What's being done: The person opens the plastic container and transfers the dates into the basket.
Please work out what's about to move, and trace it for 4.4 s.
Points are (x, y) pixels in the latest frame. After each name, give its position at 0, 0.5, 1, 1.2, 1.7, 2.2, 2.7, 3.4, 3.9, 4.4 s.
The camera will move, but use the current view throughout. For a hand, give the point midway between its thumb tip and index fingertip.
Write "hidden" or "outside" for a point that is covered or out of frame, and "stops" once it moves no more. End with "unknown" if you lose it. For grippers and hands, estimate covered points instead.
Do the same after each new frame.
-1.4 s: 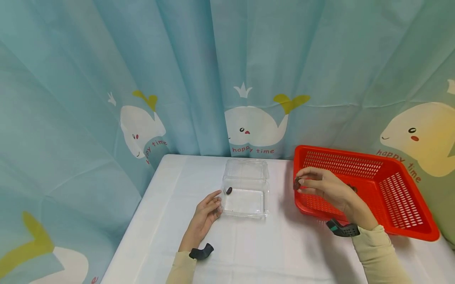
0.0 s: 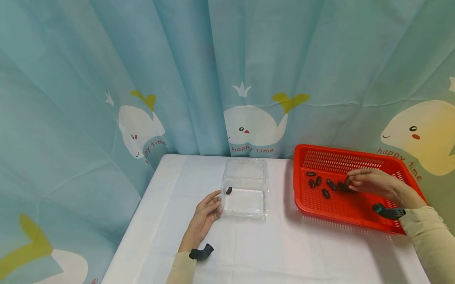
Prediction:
right hand: (351, 178) (354, 180) (355, 181) (356, 180) (360, 179) (361, 182) (351, 175) (315, 173) (287, 180) (256, 190)

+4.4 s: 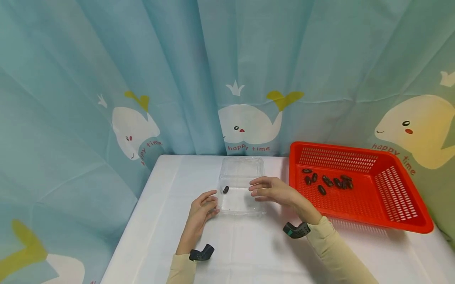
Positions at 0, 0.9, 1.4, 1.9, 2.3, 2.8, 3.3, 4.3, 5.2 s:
dark brown date: (226, 189) (226, 189) (226, 189) (223, 193) (226, 194) (236, 200) (236, 200) (238, 202) (268, 183)
right hand: (252, 189) (232, 192) (227, 194) (223, 195) (226, 195) (240, 189) (241, 195) (239, 205) (268, 182)

